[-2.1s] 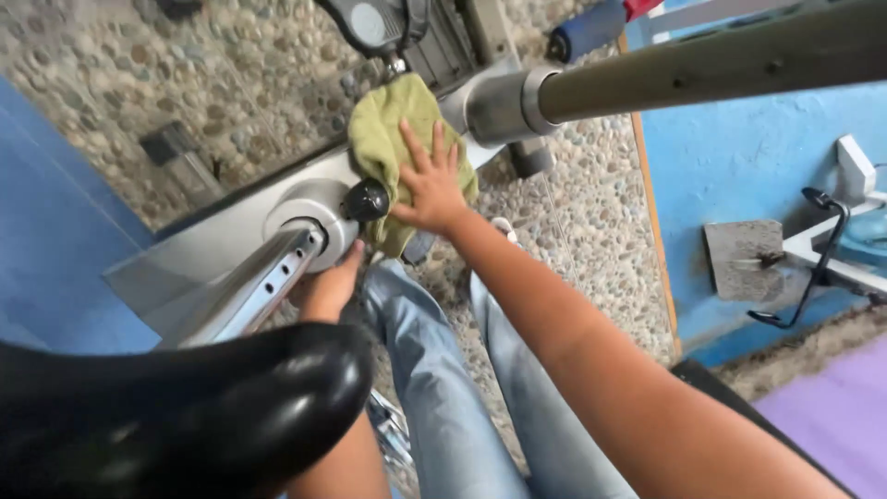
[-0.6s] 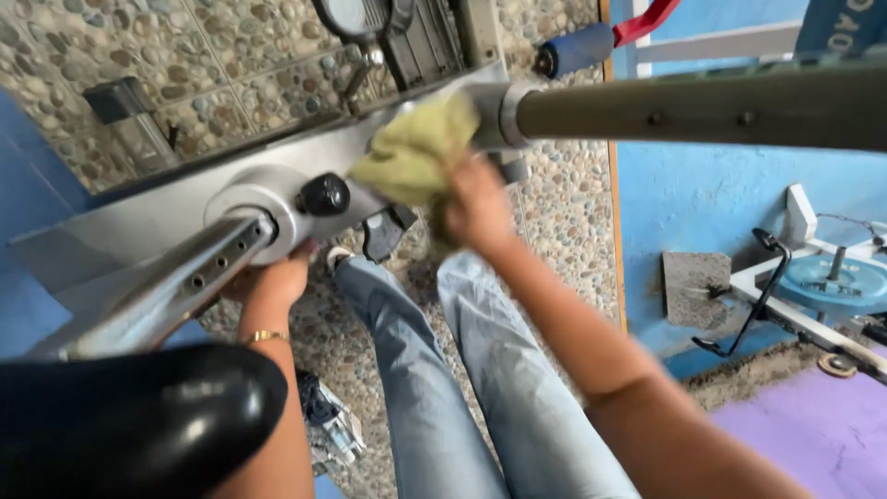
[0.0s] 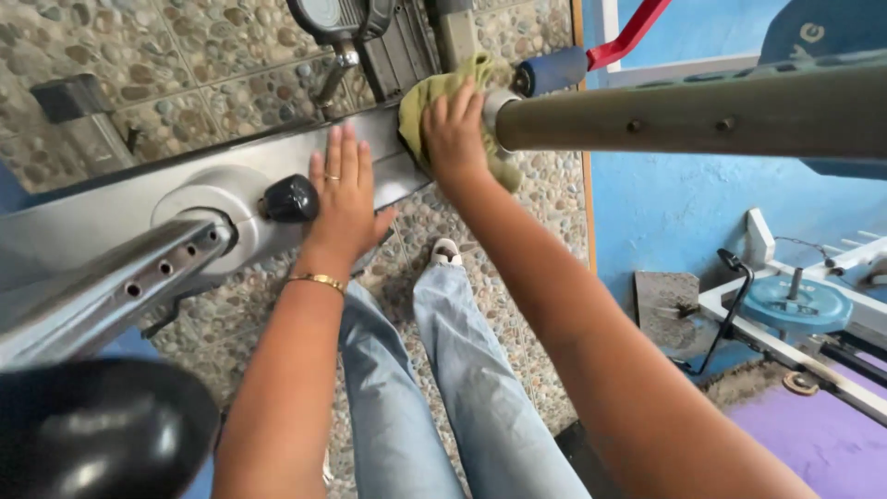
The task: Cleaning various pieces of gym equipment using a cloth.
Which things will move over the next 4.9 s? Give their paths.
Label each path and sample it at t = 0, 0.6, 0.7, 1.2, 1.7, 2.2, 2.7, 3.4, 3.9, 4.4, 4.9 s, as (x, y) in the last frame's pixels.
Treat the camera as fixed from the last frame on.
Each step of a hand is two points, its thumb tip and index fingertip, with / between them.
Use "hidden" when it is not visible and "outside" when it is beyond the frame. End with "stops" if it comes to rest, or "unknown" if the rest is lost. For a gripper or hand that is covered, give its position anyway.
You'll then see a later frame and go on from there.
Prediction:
olive green cloth: (446, 118) (406, 148) (403, 149) (419, 154) (436, 185) (456, 175) (458, 167) (444, 161) (413, 180) (431, 175) (436, 145)
left hand: (400, 214)/(385, 151) (388, 198)/(371, 139) (382, 197)/(371, 138) (390, 185)/(377, 131) (397, 199)/(383, 150) (407, 205)/(393, 160) (410, 198)/(398, 154) (407, 194)/(395, 149) (407, 196)/(395, 150) (401, 166)/(382, 138) (292, 279)/(233, 260)
right hand: (446, 141)/(444, 99) (412, 202)/(408, 148) (399, 212)/(406, 149) (380, 193)/(412, 153) (387, 202)/(441, 181) (436, 162)/(465, 158) (434, 157)/(469, 154) (446, 158)/(472, 151) (404, 189)/(429, 168) (377, 190)/(414, 168) (402, 151)/(433, 142)

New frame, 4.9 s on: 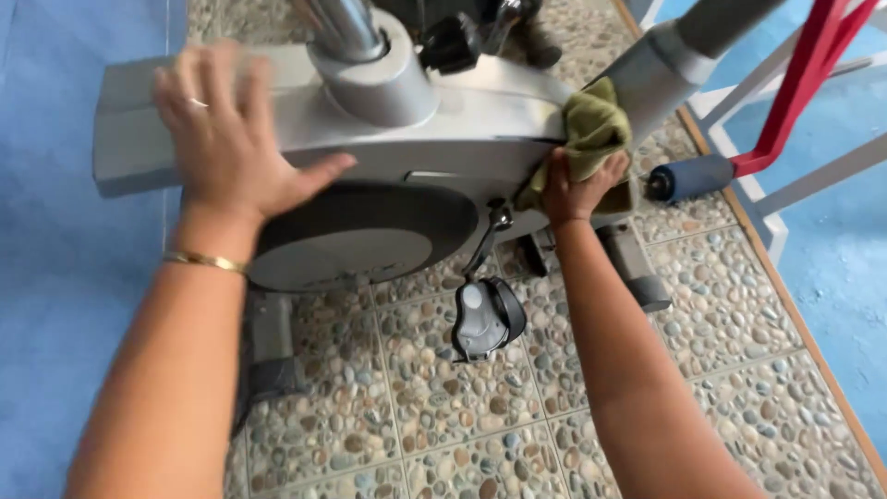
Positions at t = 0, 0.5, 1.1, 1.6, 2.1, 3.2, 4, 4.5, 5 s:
olive green cloth: (585, 143) (562, 143) (474, 131) (405, 132) (394, 127) (351, 292) (497, 163) (539, 191) (512, 162)
left hand: (400, 174)/(335, 112) (354, 126)/(297, 66) (336, 112)/(285, 58) (256, 137)/(242, 94) (140, 113)/(110, 75) (102, 117)/(99, 77) (97, 135)/(109, 92) (133, 146)/(137, 106) unknown
right hand: (542, 153)/(579, 147) (526, 149)/(570, 142) (394, 192)/(421, 139) (362, 178)/(387, 127) (339, 175)/(365, 134) (331, 304)/(328, 290) (479, 185)/(456, 156) (515, 174)/(560, 168) (467, 167)/(517, 130)

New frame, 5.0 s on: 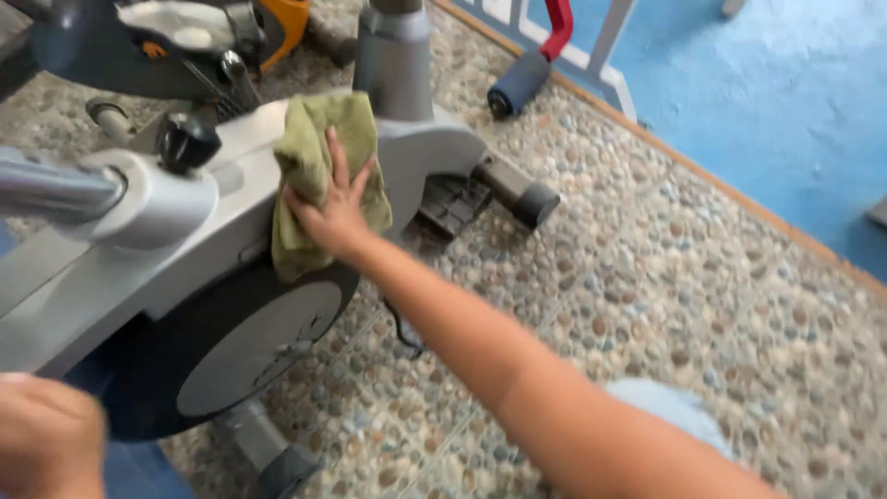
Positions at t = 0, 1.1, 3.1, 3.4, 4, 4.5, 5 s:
olive green cloth: (327, 169) (467, 136) (457, 189) (452, 201) (408, 246) (495, 147) (486, 143)
right hand: (291, 197)/(311, 142) (462, 109)/(462, 127) (479, 157)/(475, 183) (460, 190)/(460, 186) (432, 201)/(405, 224) (507, 128)/(487, 137) (480, 123)/(478, 126)

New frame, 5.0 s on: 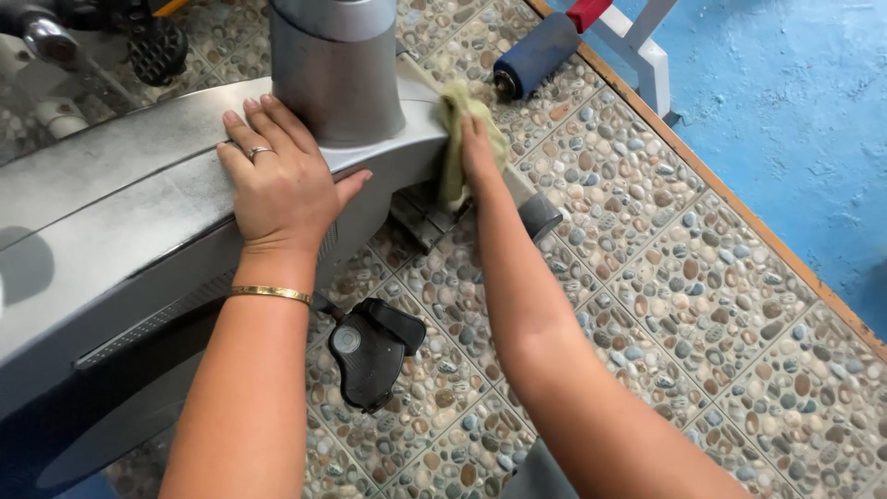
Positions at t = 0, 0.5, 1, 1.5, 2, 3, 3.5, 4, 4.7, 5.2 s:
olive green cloth: (467, 141) (413, 139) (268, 114) (115, 95) (206, 265) (324, 339) outside (239, 473) (51, 488) (133, 444)
left hand: (363, 166)/(268, 101) (286, 117)/(267, 84) outside outside outside outside outside outside outside outside
right hand: (461, 117)/(462, 115) (346, 187)/(354, 160) (242, 196)/(219, 101) (0, 111)/outside (160, 274)/(197, 255) (304, 430)/(319, 327) (348, 486)/(326, 478) (229, 473)/(226, 441) (81, 493)/(68, 471) outside/(124, 470)

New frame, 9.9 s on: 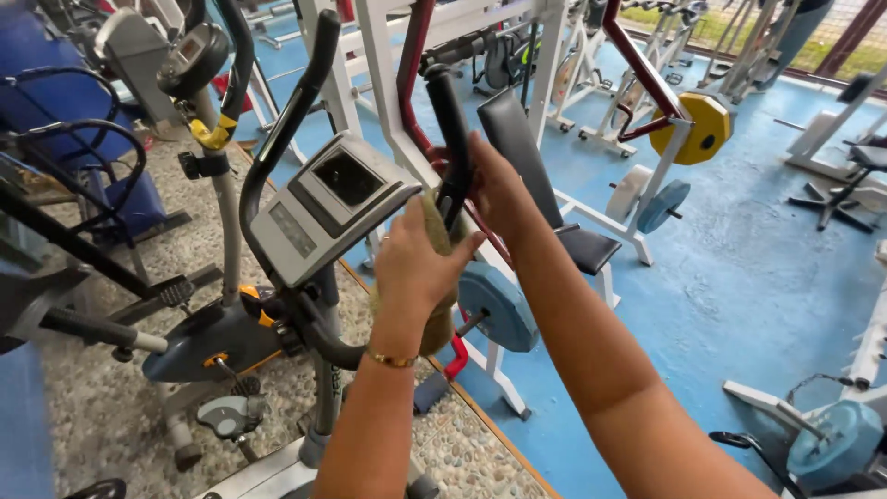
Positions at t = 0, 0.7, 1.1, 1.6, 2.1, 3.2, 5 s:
olive green cloth: (432, 277) (424, 307) (401, 302) (438, 293) (437, 303) (441, 271) hidden
left hand: (454, 232)/(404, 205) (458, 289)/(441, 269) (447, 344)/(395, 284) (453, 288)/(399, 256) (461, 303)/(441, 273) (466, 268)/(436, 241) (288, 178)/(296, 163)

